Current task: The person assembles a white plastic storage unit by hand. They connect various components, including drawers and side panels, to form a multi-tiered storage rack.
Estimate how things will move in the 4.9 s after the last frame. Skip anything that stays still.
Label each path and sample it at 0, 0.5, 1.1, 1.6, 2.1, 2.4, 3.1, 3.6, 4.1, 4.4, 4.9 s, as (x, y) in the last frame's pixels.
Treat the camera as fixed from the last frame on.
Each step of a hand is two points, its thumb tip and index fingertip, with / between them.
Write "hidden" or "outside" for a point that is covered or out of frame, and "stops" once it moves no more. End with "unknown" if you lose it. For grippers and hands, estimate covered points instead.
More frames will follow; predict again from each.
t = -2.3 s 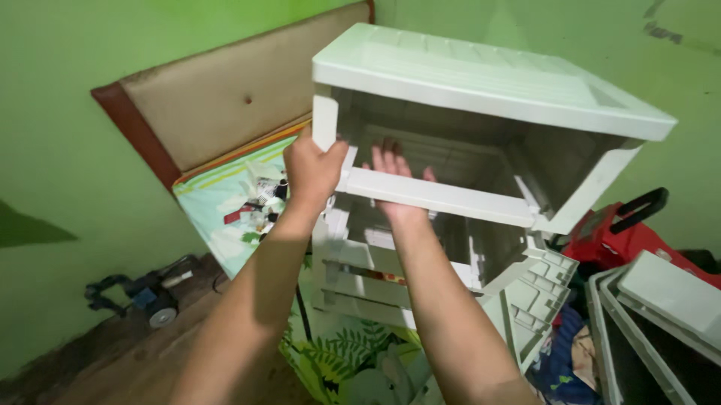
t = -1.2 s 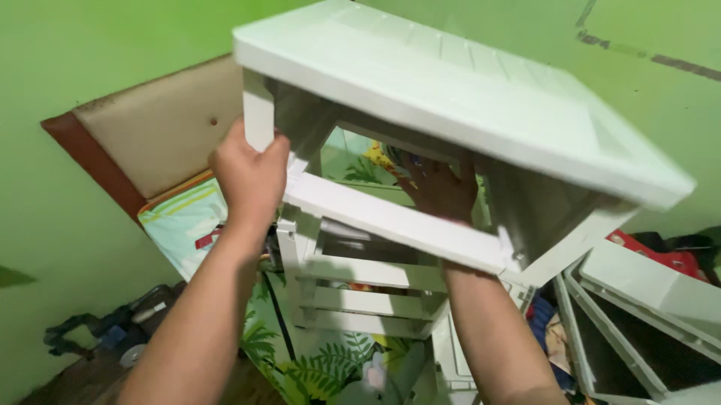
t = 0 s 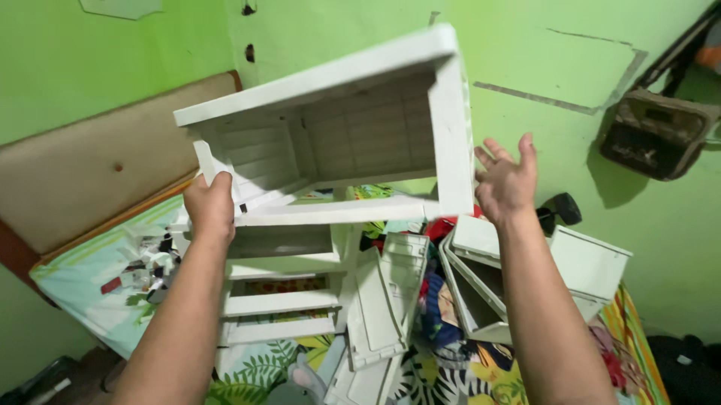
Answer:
white plastic top tier with lid: (332, 135) (455, 211) (488, 268) (467, 389) outside outside outside stops
white plastic rack frame: (276, 276) (276, 276) (276, 276) (276, 276) (276, 276) (276, 276) (276, 276) (262, 248) (236, 267) (231, 287) (235, 287)
left hand: (224, 176)/(229, 178) (311, 176)/(313, 141) (341, 319)/(337, 240) outside/(352, 377) outside outside (374, 248)/(354, 204) (357, 232)/(348, 207) (256, 293)/(264, 261) (226, 338)/(239, 299) (174, 345)/(197, 315)
right hand: (532, 137)/(486, 140) (566, 200)/(533, 200) (580, 268)/(557, 267) (557, 386)/(539, 387) outside outside (386, 276)/(409, 234) (367, 254)/(369, 207) (331, 253)/(339, 200) (309, 276)/(307, 226) (300, 293)/(312, 257)

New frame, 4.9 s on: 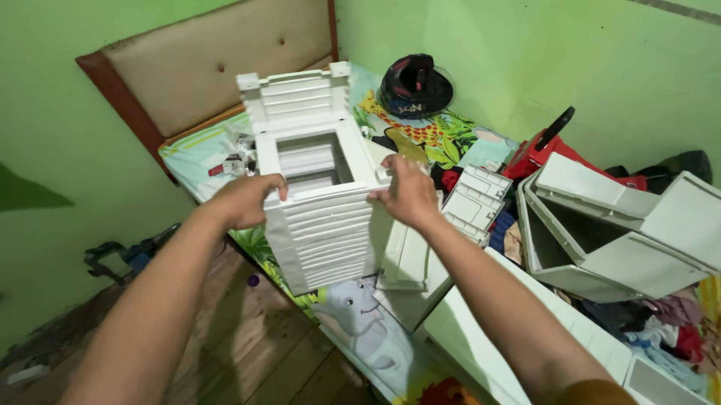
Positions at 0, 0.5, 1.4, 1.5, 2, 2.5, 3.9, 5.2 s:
white plastic rack frame: (313, 180) (314, 183) (301, 128) (304, 135) (305, 143) (298, 152) (306, 141) (297, 173)
white ribbed plastic panel: (381, 154) (381, 154) (381, 154) (381, 154) (381, 154) (387, 166) (395, 140) (355, 144)
left hand: (260, 216)/(280, 196) (239, 169)/(243, 168) (194, 118)/(199, 115) (207, 130)/(214, 123) (286, 144)/(276, 138) (275, 161)/(260, 147) (274, 137)/(267, 120) (292, 161)/(295, 149)
right hand: (371, 195)/(387, 163) (346, 203)/(361, 177) (279, 164)/(298, 138) (285, 177)/(299, 156) (355, 172)/(355, 170) (381, 189)/(383, 183) (404, 122)/(405, 117) (425, 100)/(482, 60)

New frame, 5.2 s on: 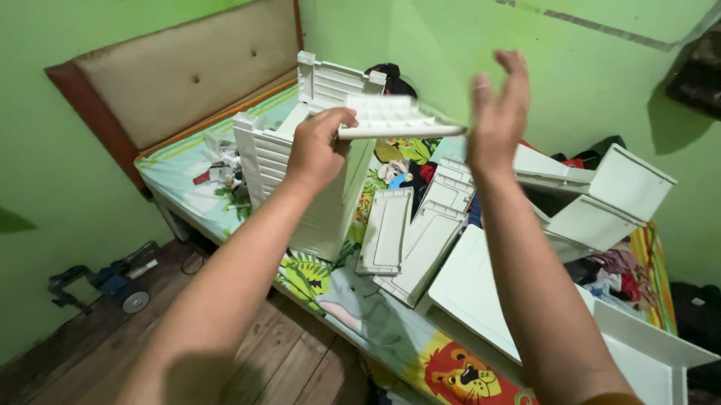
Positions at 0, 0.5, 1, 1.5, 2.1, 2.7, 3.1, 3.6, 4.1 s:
white plastic rack frame: (310, 169) (310, 169) (310, 169) (308, 148) stops
white ribbed plastic panel: (397, 118) (430, 91) (440, 51) (393, 132) (380, 131) (367, 119) (373, 126) (367, 121) (376, 131)
left hand: (350, 132)/(355, 121) (314, 131)/(334, 83) (369, 124)/(401, 93) (352, 180)/(345, 142) (347, 186)/(346, 158) (360, 175)/(344, 162) (364, 175)/(345, 162) (362, 180)/(342, 163) (354, 174)/(336, 157)
right hand: (480, 68)/(510, 41) (445, 142)/(441, 117) (441, 68)/(427, 67) (410, 140)/(405, 139) (389, 145)/(389, 146) (371, 123)/(386, 133) (381, 128)/(384, 143) (369, 130)/(374, 135) (380, 145)/(380, 147)

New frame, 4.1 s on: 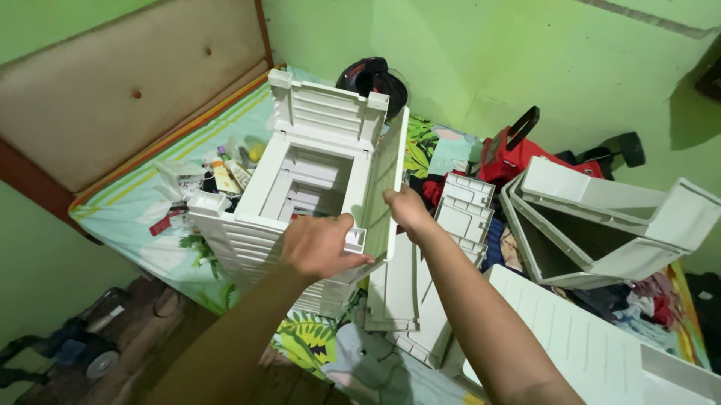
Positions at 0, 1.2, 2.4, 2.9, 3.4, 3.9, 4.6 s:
white ribbed plastic panel: (386, 186) (370, 179) (371, 191) stops
left hand: (370, 260)/(342, 235) (377, 255)/(346, 238) (381, 256)/(351, 243) stops
right hand: (387, 193)/(385, 190) (370, 170)/(371, 184) (368, 113)/(380, 102) (366, 108)/(381, 100) (379, 127)/(379, 109) (373, 122)/(381, 111) (389, 112)/(375, 118)

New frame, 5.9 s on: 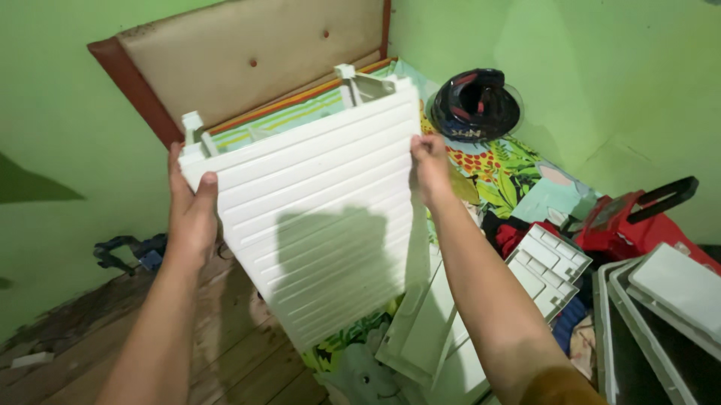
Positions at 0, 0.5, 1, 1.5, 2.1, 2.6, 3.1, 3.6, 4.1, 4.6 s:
white plastic rack frame: (315, 214) (329, 224) (324, 222) (333, 228) (341, 226) (330, 231) (326, 245) (330, 230) (334, 226) (340, 224)
white ribbed plastic panel: (310, 158) (330, 165) (323, 158) (334, 163) (343, 176) (337, 182) (367, 152) (447, 296) (425, 352) (425, 352)
left hand: (213, 173)/(179, 147) (226, 165)/(225, 143) (233, 179)/(228, 163) (246, 192)/(232, 176) (254, 202)/(237, 176) (274, 229)/(227, 176) (278, 237)/(230, 189) (272, 221)/(245, 207) stops
right hand: (414, 140)/(417, 140) (434, 171)/(427, 169) (426, 168)/(420, 166) (433, 177)/(431, 176) (435, 179)/(429, 188) (303, 182)/(320, 127) (371, 142)/(394, 101) (419, 269)/(446, 272) (427, 244)/(449, 227) (418, 181)/(434, 189)

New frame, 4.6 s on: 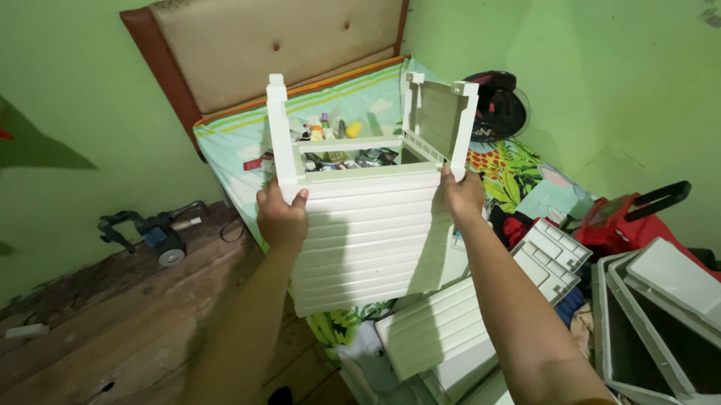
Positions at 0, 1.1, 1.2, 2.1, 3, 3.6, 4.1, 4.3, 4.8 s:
white ribbed plastic panel: (372, 219) (372, 219) (372, 219) (372, 219) (372, 219) (372, 235) (380, 243) (389, 246) (476, 341)
left hand: (305, 192)/(280, 176) (315, 209)/(287, 187) (312, 207)/(290, 185) (412, 233)/(407, 192) (454, 210)/(429, 189) (302, 224)/(277, 226) (302, 224)/(291, 236) (302, 222)/(296, 222) (314, 235)/(301, 223)
right hand: (445, 168)/(456, 177) (332, 181)/(357, 174) (335, 186)/(357, 173) (435, 205)/(453, 202) (430, 219)/(457, 214) (429, 198)/(457, 205) (444, 200)/(465, 201) (459, 207)/(476, 211) (518, 284)/(545, 302)

